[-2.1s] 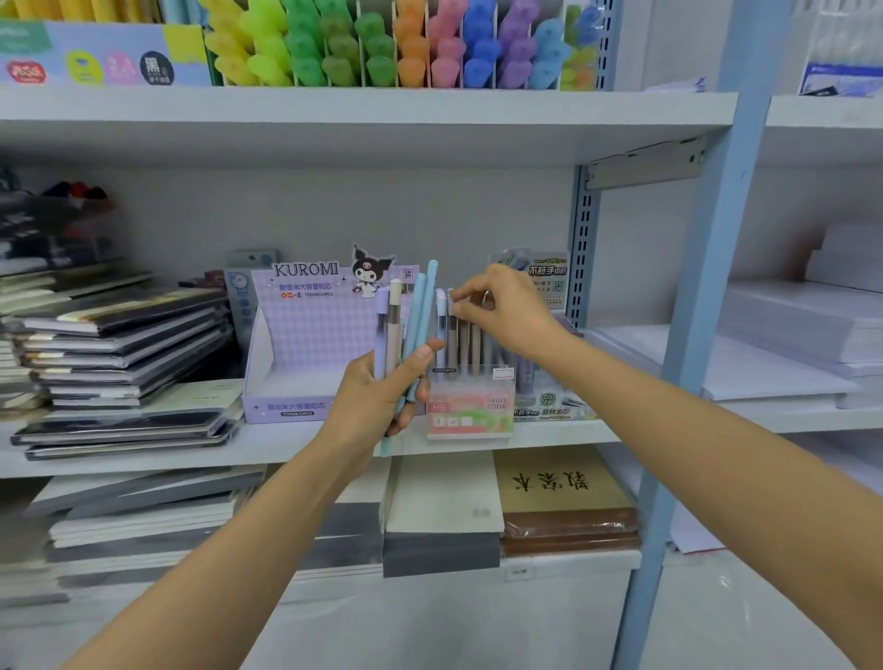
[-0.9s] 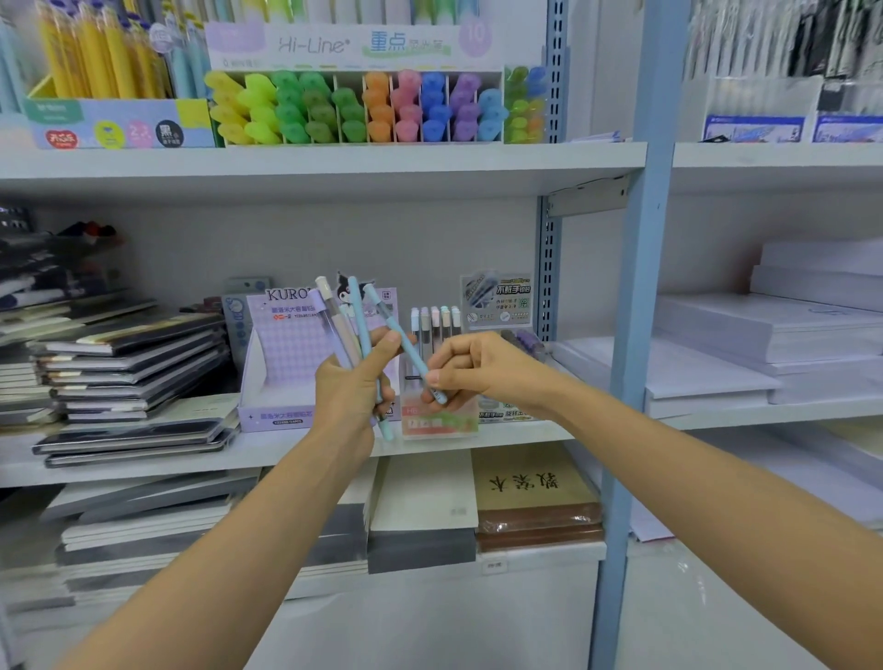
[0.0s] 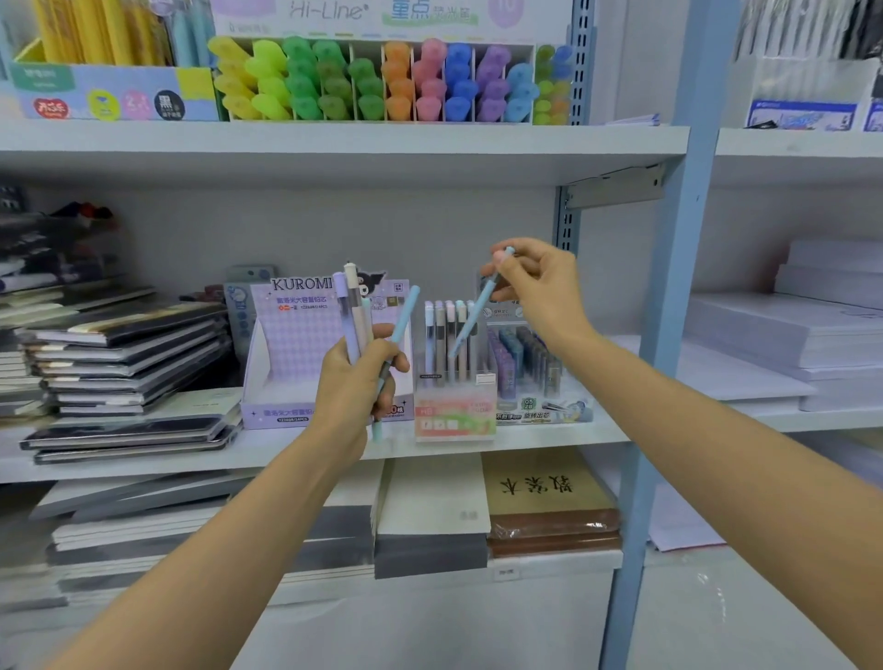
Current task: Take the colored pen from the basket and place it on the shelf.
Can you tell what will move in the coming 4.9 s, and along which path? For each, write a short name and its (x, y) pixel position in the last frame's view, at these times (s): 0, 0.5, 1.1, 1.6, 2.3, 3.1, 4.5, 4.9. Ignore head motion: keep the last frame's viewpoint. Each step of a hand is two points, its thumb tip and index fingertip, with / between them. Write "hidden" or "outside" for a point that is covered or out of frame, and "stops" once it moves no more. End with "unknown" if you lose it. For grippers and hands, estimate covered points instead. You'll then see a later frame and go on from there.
light blue pen: (479, 307) (455, 344) (450, 355) (460, 354) stops
light blue pen: (395, 338) (400, 336) (402, 342) (407, 326) (467, 380) (468, 346) stops
mint and yellow gradient pen: (380, 414) (365, 415) (356, 419) (372, 410) (411, 416) (395, 388) (435, 334) (469, 390)
beige pen with white cap: (359, 318) (350, 329) (346, 334) (342, 317) (415, 320) (386, 338) (347, 308) (417, 312)
gray pen with white cap: hidden hidden hidden hidden hidden hidden (338, 311) (406, 315)
lavender pen: (348, 325) (340, 335) (334, 339) (332, 324) (402, 325) (378, 338) (328, 318) (393, 319)
left hand: (392, 344)/(395, 334) (397, 350)/(397, 333) (393, 359)/(391, 352) (404, 329)/(407, 329) (452, 337)/(453, 348) (409, 354)/(409, 365) (404, 318)/(400, 320) (458, 337)/(457, 339)
right hand: (501, 257)/(493, 254) (461, 299)/(455, 301) (449, 316)/(453, 312) (459, 327)/(446, 319) (453, 314)/(438, 304) (470, 307)/(465, 307) (498, 367)/(485, 359) (480, 302)/(459, 296)

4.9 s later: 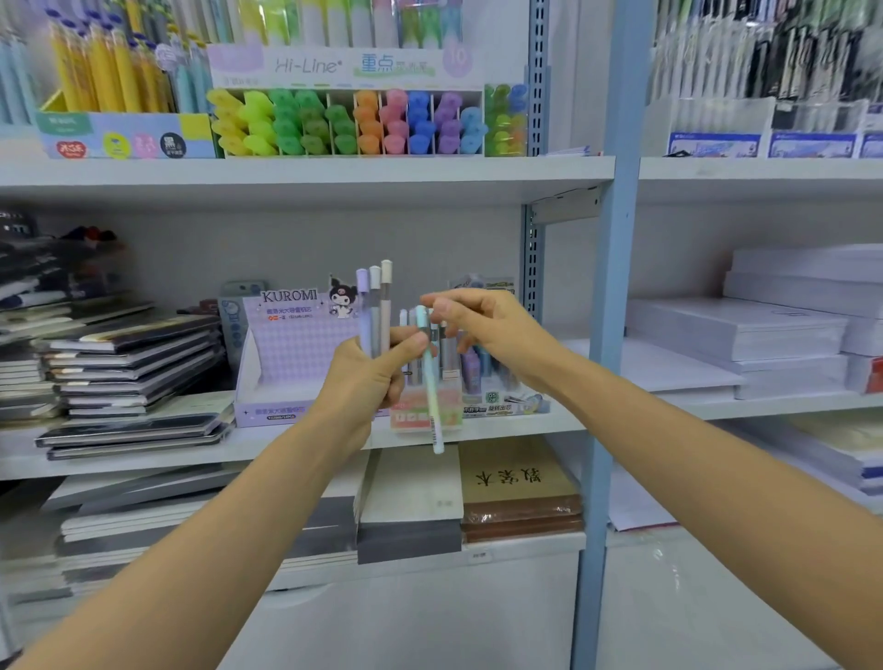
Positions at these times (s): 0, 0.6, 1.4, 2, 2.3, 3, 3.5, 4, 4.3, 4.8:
mint and yellow gradient pen: (430, 380) (459, 325) (445, 349) hidden hidden hidden hidden (437, 356) stops
beige pen with white cap: (385, 315) (382, 323) (383, 335) (405, 315) (416, 331) (409, 350) stops
gray pen with white cap: (375, 318) (372, 323) (372, 329) (361, 328) (352, 333) (356, 341) (375, 338) (425, 323) (418, 343) (413, 346)
lavender pen: (364, 321) (365, 330) (366, 339) (355, 336) (346, 335) (351, 347) (369, 346) (370, 345) stops
left hand: (420, 335)/(420, 338) (386, 333)/(407, 342) (383, 335)/(407, 343) (376, 331)/(399, 342) (356, 347)/(373, 348) (361, 348)/(381, 356) (379, 346)/(399, 357) (366, 348)/(385, 356) (372, 345)/(388, 351) (377, 355)/(390, 356)
right hand: (437, 305)/(421, 300) (478, 271)/(472, 274) (440, 314)/(445, 315) (431, 266)/(421, 272) (442, 274)/(435, 282) (405, 312)/(411, 311) (388, 303)/(379, 305) (456, 267)/(449, 276) (428, 306)/(423, 312) (415, 313)/(417, 306)

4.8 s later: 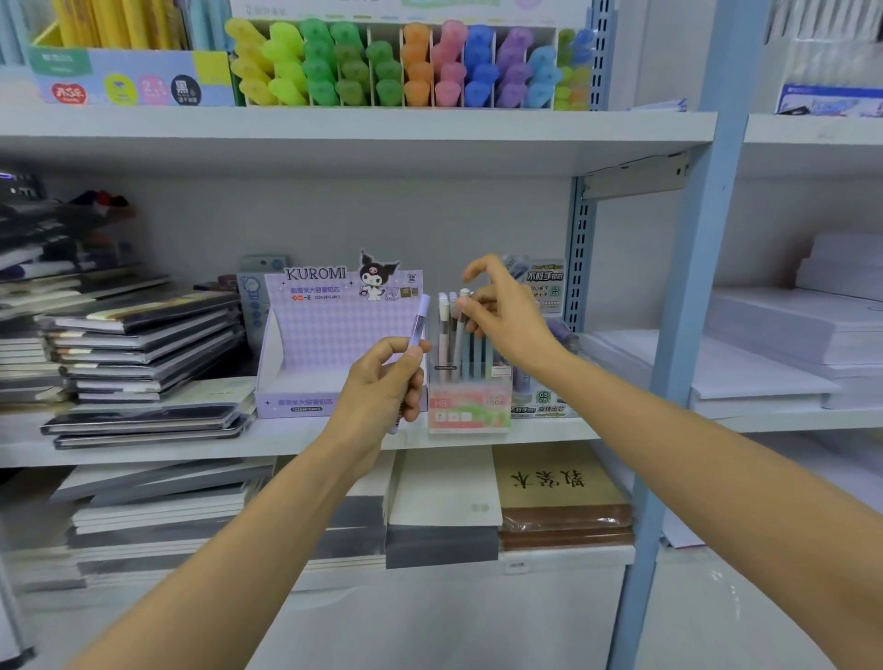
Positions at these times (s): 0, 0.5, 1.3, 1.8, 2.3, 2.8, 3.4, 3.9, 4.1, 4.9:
lavender pen: (415, 338) (430, 332) (477, 337) (466, 338) stops
left hand: (418, 347)/(433, 349) (431, 339)/(451, 343) (454, 427)/(453, 359) (454, 425)/(453, 356) (409, 551)/(421, 527) outside outside outside outside outside
right hand: (460, 298)/(462, 290) (449, 287)/(437, 287) (484, 299)/(478, 304) (471, 313)/(468, 303) (427, 529)/(432, 544) outside outside outside outside outside

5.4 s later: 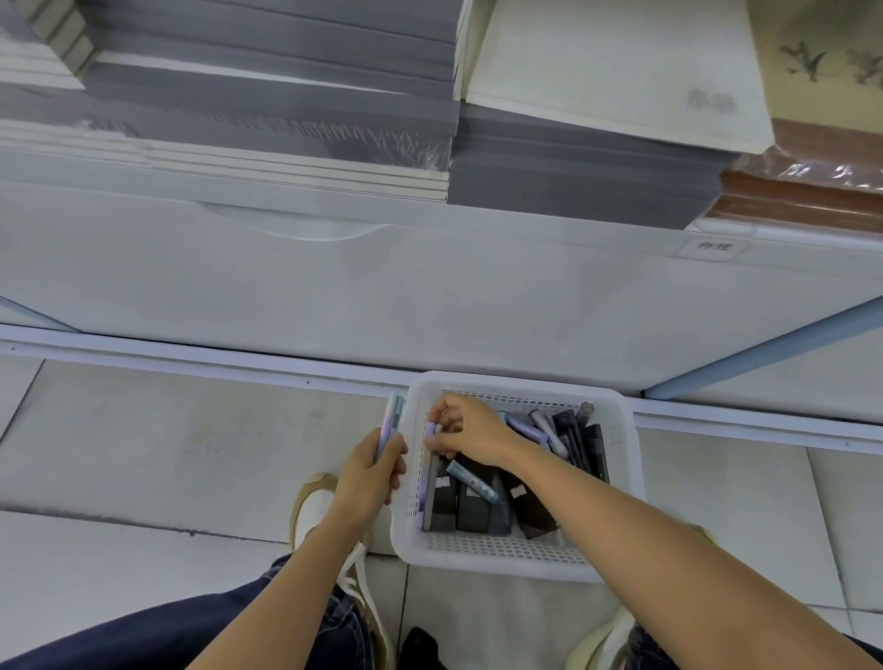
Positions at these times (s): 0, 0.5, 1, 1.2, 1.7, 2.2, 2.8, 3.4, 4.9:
gray pen with white cap: (432, 483) (485, 446) hidden hidden hidden hidden hidden hidden hidden
purple and yellow gradient pen: (425, 467) (468, 400) hidden hidden hidden hidden hidden hidden hidden
light blue pen with label: (395, 421) (456, 371) hidden hidden hidden hidden hidden hidden hidden
blue and lilac gradient pen: (385, 428) (443, 378) hidden hidden hidden hidden hidden hidden hidden
left hand: (398, 436)/(405, 454) (479, 387)/(469, 414) unknown
right hand: (426, 440)/(431, 425) (479, 341)/(486, 319) unknown

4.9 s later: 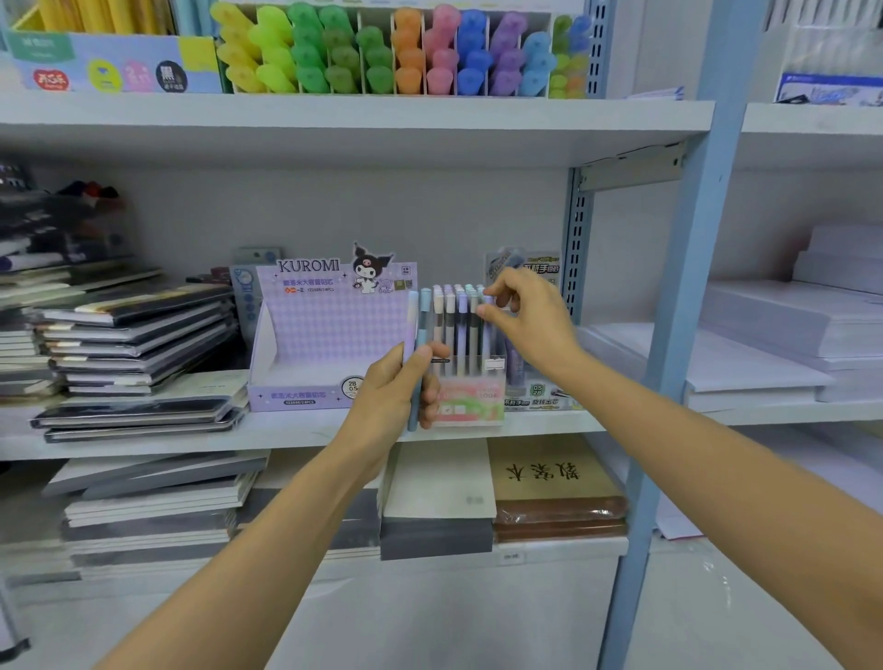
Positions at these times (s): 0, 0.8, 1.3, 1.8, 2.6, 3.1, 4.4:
light blue pen with label: (419, 356) (458, 293) (446, 332) (436, 341) stops
blue and lilac gradient pen: (410, 338) (376, 326) (370, 332) (399, 336) (425, 330) (484, 301) hidden
left hand: (425, 345)/(450, 354) (384, 339)/(406, 350) (380, 347)/(402, 354) (399, 361)/(412, 379) (421, 322)/(426, 317) (438, 394)/(439, 335) (450, 467)/(455, 430)
right hand: (479, 306)/(490, 303) (506, 231)/(494, 238) (461, 285)/(452, 295) (440, 287)/(437, 282) (461, 352)/(460, 359) (522, 259)/(508, 262) (500, 441)/(491, 433)

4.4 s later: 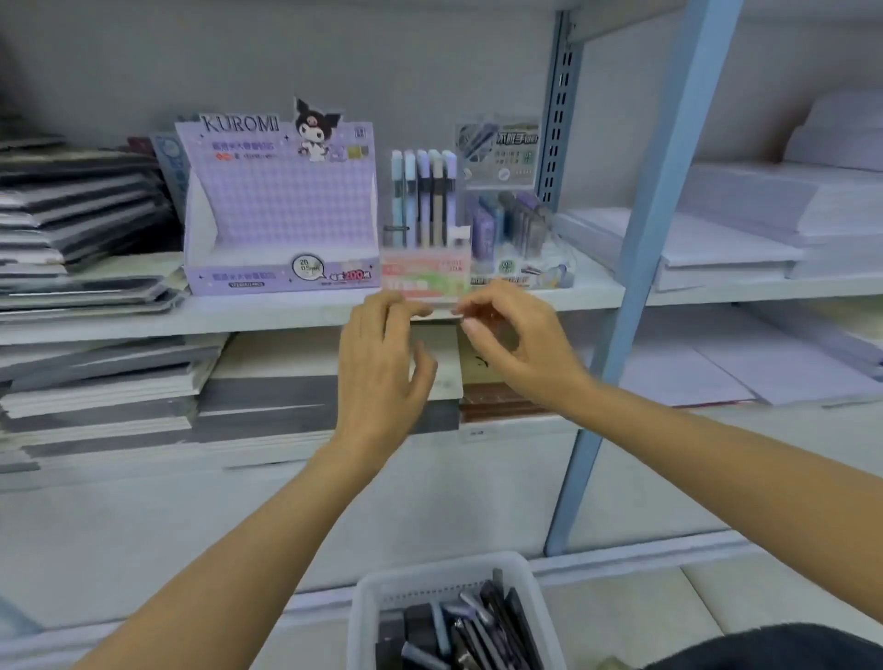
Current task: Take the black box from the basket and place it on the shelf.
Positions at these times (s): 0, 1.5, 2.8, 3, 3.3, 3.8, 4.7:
bunch of gray pens: hidden (489, 620) (427, 621) (421, 618) (414, 618) (406, 617) (378, 499)
purple pen: hidden hidden hidden hidden hidden (470, 631) (437, 509)
left hand: (414, 346)/(418, 307) (451, 640)/(454, 621) (446, 627)/(444, 644) (429, 618)/(437, 640) (423, 620)/(432, 644) (414, 621)/(423, 641) (418, 496)/(416, 502)
right hand: (465, 313)/(456, 307) (473, 600)/(490, 614) (450, 663)/(450, 653) (448, 640)/(444, 640) (477, 614)/(476, 607) (458, 605)/(464, 610) (450, 528)/(441, 525)

